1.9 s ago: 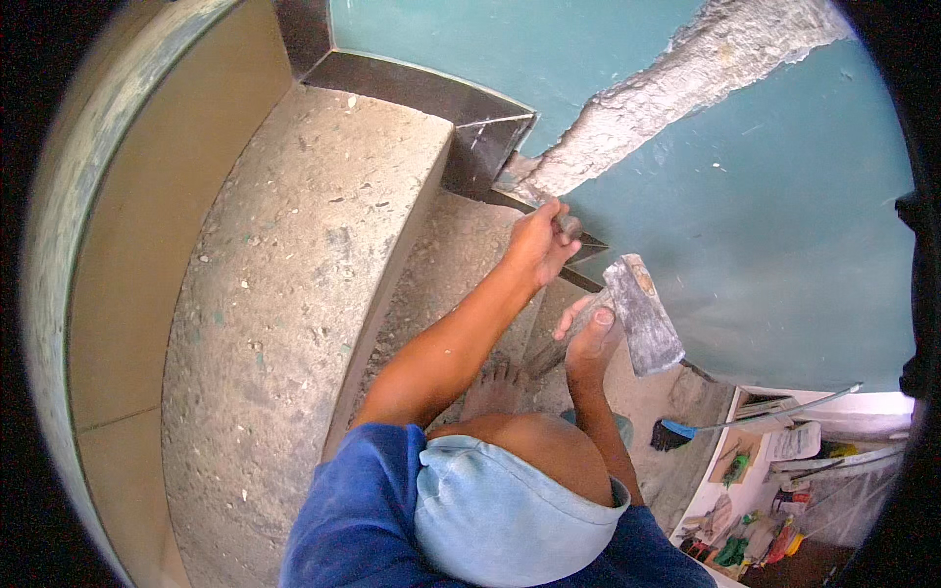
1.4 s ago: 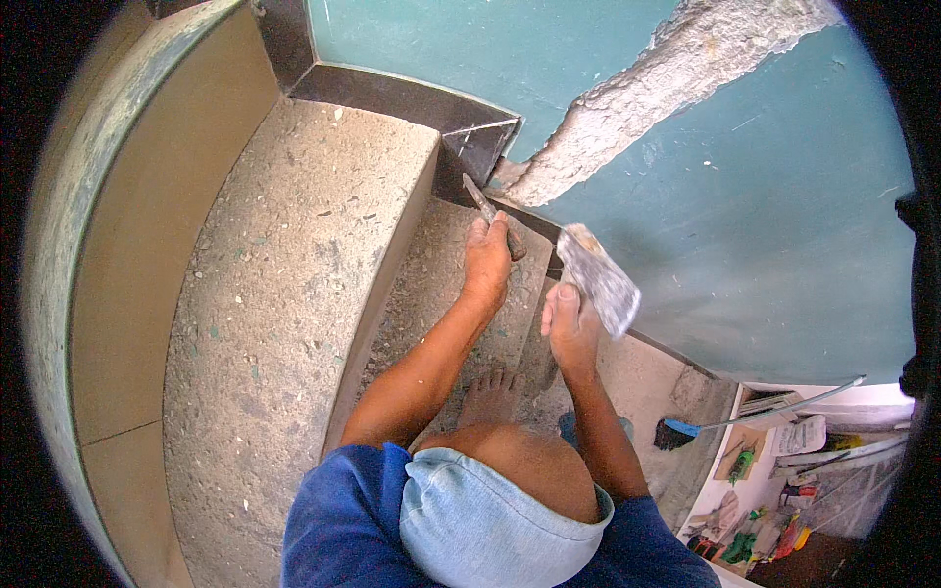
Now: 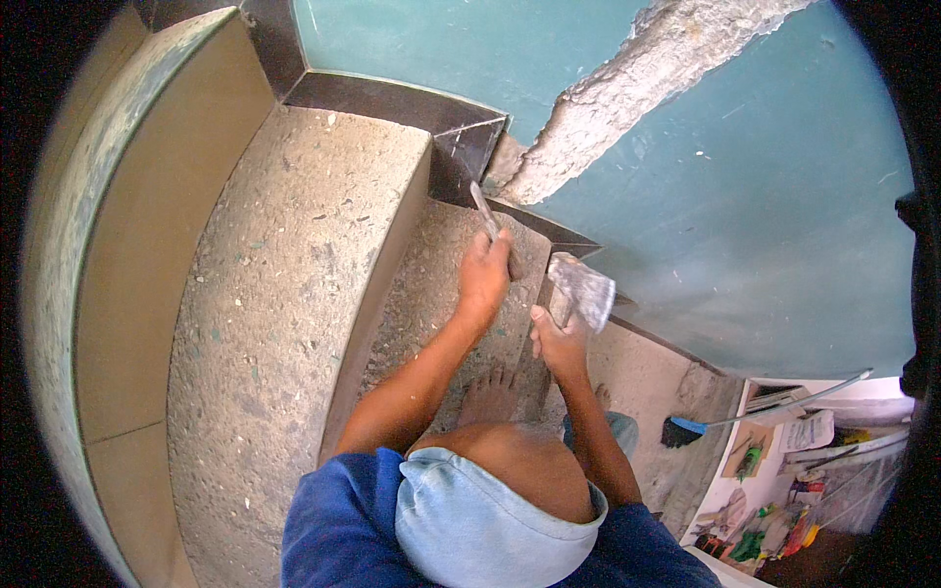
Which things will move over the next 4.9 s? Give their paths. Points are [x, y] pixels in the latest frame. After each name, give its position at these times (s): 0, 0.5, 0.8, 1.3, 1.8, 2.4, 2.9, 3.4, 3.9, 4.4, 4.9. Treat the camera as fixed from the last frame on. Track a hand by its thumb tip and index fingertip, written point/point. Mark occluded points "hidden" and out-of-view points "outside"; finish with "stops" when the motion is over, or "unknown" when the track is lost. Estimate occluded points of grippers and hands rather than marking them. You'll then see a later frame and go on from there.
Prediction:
hatchet with wooden handle: [565, 313] [576, 336] [575, 351] [574, 364] [559, 365] [567, 381] [563, 380] [545, 373] [526, 337] [519, 333] [525, 328]
metal chisel: [494, 229] [534, 302] [538, 335] [535, 348] [514, 348] [517, 359] [516, 359] [504, 343] [480, 323] [475, 318] [471, 313]
left hand: [508, 237]/[510, 249] [508, 255]/[498, 260] [493, 175]/[447, 166] [486, 172]/[443, 163] [484, 157]/[443, 164] [503, 212]/[466, 202] [493, 211]/[460, 193] [471, 214]/[451, 198] [474, 156]/[448, 128] [487, 145]/[462, 118] [486, 147]/[462, 122]
right hand: [539, 306]/[541, 312] [554, 329]/[555, 315] [554, 350]/[555, 339] [552, 365]/[551, 356] [538, 366]/[536, 360] [543, 377]/[540, 371] [543, 375]/[540, 370] [529, 364]/[521, 366] [502, 334]/[499, 351] [499, 325]/[503, 322] [495, 328]/[515, 316]

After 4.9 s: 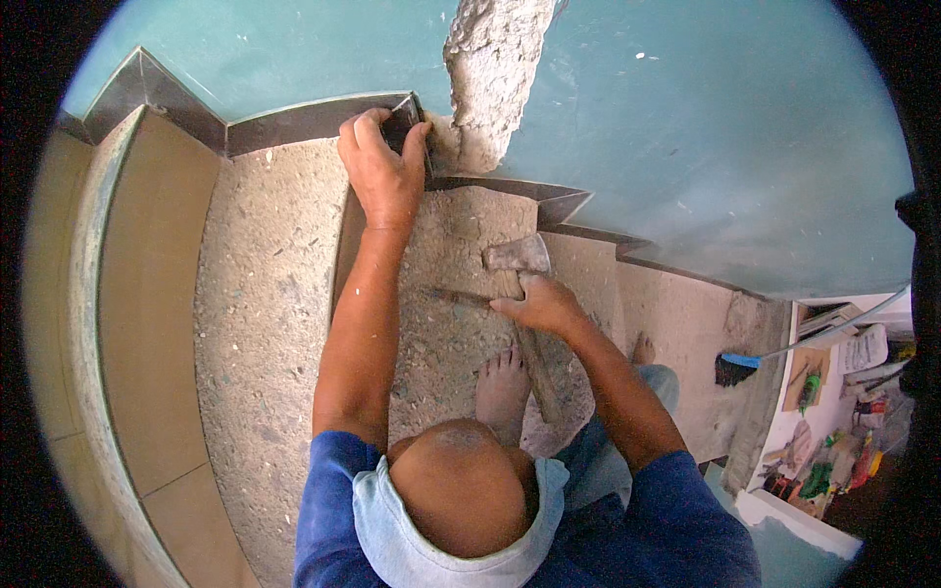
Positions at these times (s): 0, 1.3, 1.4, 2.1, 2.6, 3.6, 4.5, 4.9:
dark angled skirting tile: [403, 137] [393, 177] [392, 190] [398, 194] [394, 188] [388, 177] [399, 156] [398, 146]
left hand: [420, 129]/[385, 114] [406, 177]/[386, 149] [406, 186]/[386, 160] [407, 189]/[389, 162] [406, 185]/[385, 156] [408, 164]/[378, 144] [411, 137]/[380, 123] [411, 132]/[383, 117]
right hand: [497, 306]/[520, 288] [478, 233]/[470, 203] [464, 220]/[443, 184] [465, 210]/[457, 202] [454, 197]/[428, 176] [422, 196]/[428, 199] [396, 201]/[419, 177] [381, 196]/[396, 170]

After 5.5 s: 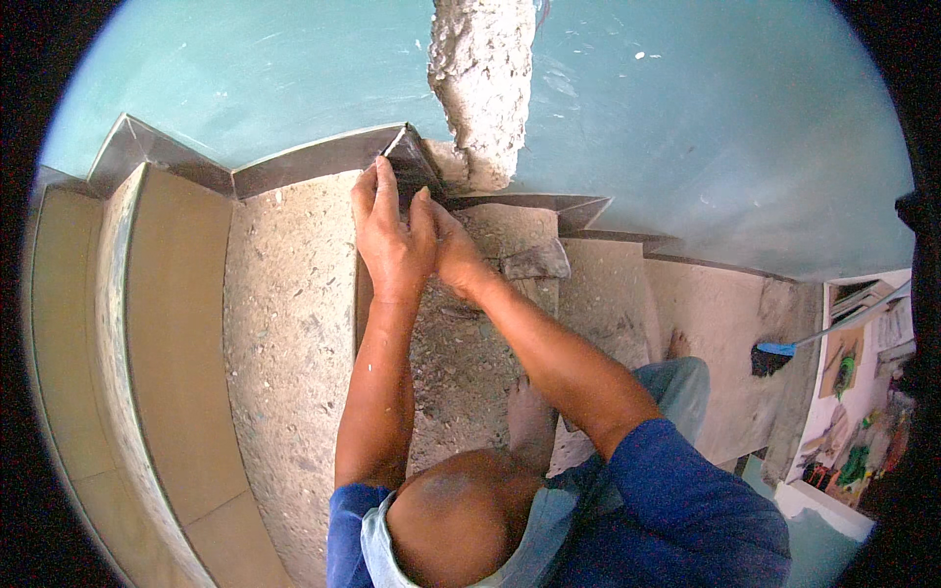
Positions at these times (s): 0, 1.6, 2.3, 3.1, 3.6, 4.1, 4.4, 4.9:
hatchet with wooden handle: [532, 300] [532, 300] [532, 300] [549, 308] [580, 312] [499, 315] [493, 332] [483, 326]
left hand: [418, 194]/[382, 159] [448, 219]/[398, 198] [454, 212]/[406, 185] [390, 185]/[411, 194] [373, 193]/[410, 197] [358, 167]/[410, 195] [355, 153]/[406, 193] [357, 152]/[406, 192]
right hand: [405, 225]/[405, 204] [432, 186]/[443, 171] [432, 163]/[445, 166] [518, 306]/[537, 293] [551, 327]/[558, 305] [506, 354]/[501, 347] [501, 367]/[494, 362] [490, 360]/[484, 354]

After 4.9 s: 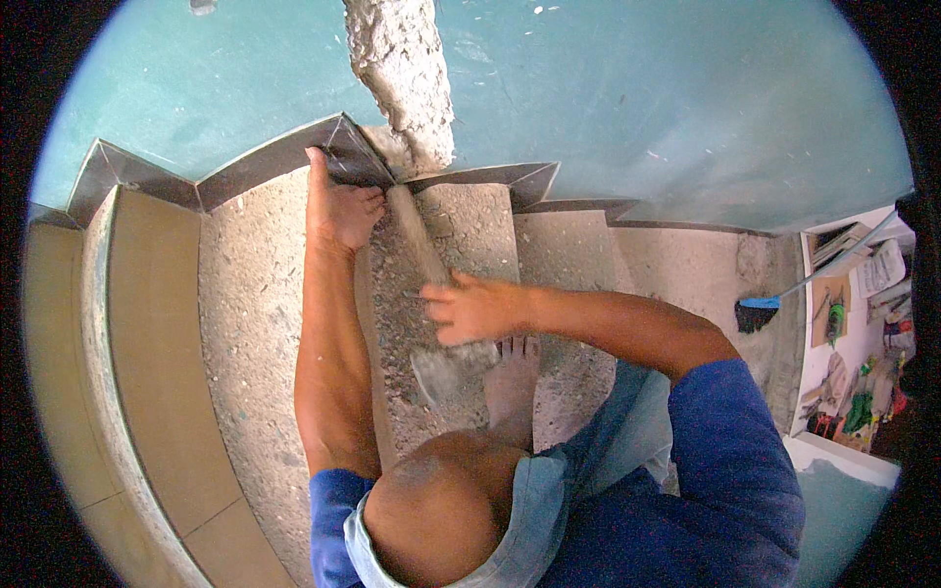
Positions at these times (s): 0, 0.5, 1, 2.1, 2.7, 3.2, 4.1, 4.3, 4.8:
hatchet with wooden handle: [445, 303] [445, 305] [436, 302] [568, 296] [571, 336] [568, 345] [541, 345] stops
metal chisel: [452, 294] [452, 294] [452, 294] [452, 294] [452, 294] [452, 294] [447, 293] [468, 285] [445, 185]
left hand: [307, 151]/[361, 186] [310, 152]/[364, 186] [312, 153]/[367, 176] [374, 148]/[332, 135] stops
right hand: [459, 337]/[452, 332] [456, 343]/[451, 338] [450, 343]/[446, 336] [544, 302]/[553, 287] [549, 334]/[564, 328] [551, 353]/[559, 343] [463, 310]/[463, 292] [463, 289]/[471, 279] [452, 189]/[452, 203]

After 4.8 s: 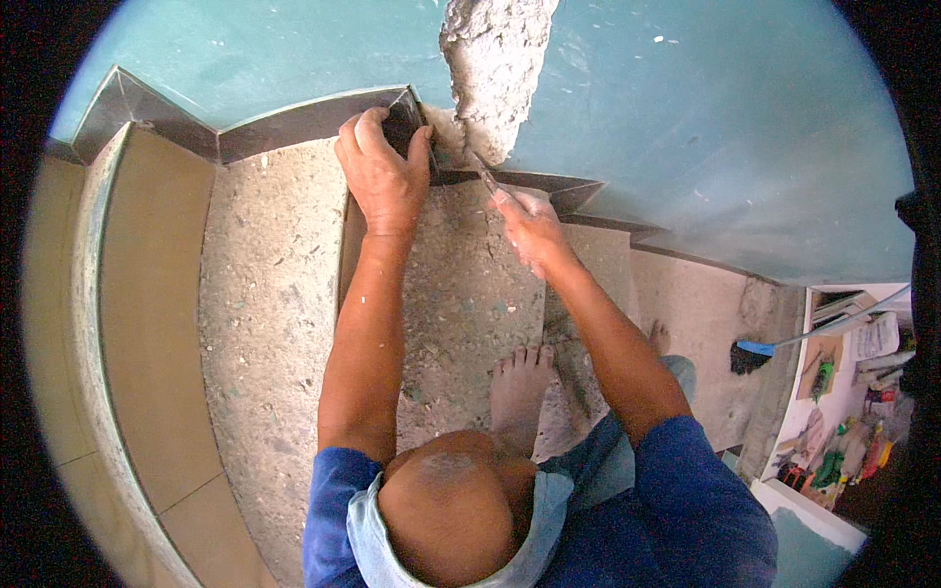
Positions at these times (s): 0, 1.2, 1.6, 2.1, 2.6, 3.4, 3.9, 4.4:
hatchet with wooden handle: [569, 373] [569, 373] [578, 372] [589, 361] [500, 323] [430, 221] [422, 224] [410, 233]
metal chisel: [493, 184] [484, 306] stops
dark angled skirting tile: [406, 132] [410, 140] [422, 161] [286, 278] [272, 312] [283, 308] stops
left hand: [423, 131]/[383, 109] [425, 134]/[391, 109] [428, 165]/[413, 147] [186, 199]/[218, 181] [218, 227]/[244, 224] [230, 221]/[256, 215] stops
right hand: [497, 188]/[491, 201] [572, 342]/[585, 335] [546, 384]/[562, 367] [568, 364]/[579, 355] [563, 315]/[583, 277] [497, 225]/[502, 189] [494, 222]/[503, 193] [488, 233]/[494, 195]

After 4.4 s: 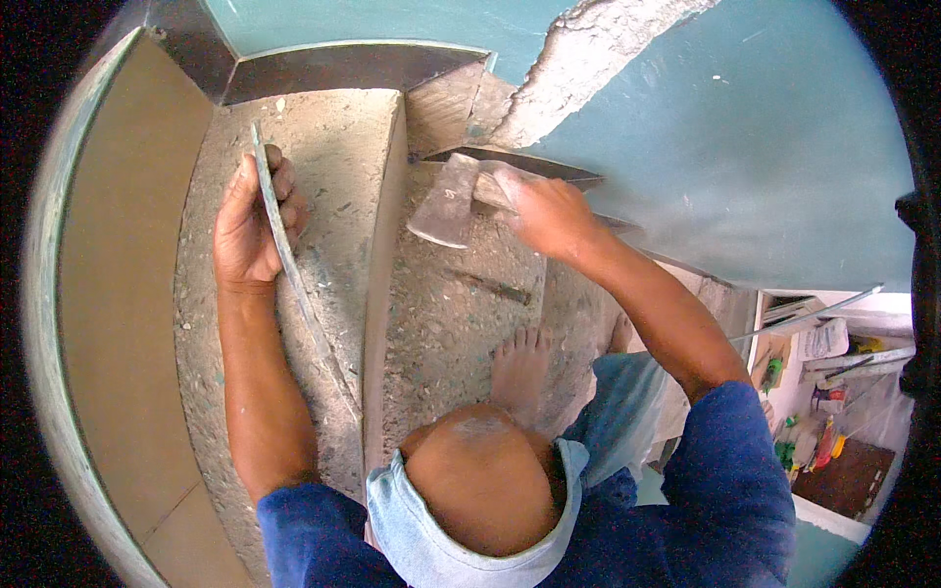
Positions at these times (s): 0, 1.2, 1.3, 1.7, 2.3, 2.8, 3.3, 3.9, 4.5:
hatchet with wooden handle: [503, 194] [593, 306] [590, 310] [576, 327] [586, 326] [581, 327] [571, 328] [641, 273] [641, 273]
dark angled skirting tile: [296, 273] [301, 272] [304, 268] [372, 170] [468, 100] [463, 112] [452, 119] [454, 115] [437, 112]
left hand: [240, 162]/[275, 161] [247, 162]/[274, 164] [253, 159]/[279, 162] [307, 24]/[332, 24] [451, 94]/[450, 68] [440, 103]/[434, 78] [440, 109]/[434, 92] [440, 93]/[436, 65] [439, 94]/[431, 78]
right hand: [505, 213]/[511, 177] [565, 299]/[573, 300] [561, 307]/[570, 310] [540, 329]/[555, 327] [541, 334]/[563, 322] [536, 334]/[562, 322] [536, 339]/[557, 330] [568, 276]/[569, 272] [451, 135]/[429, 160]

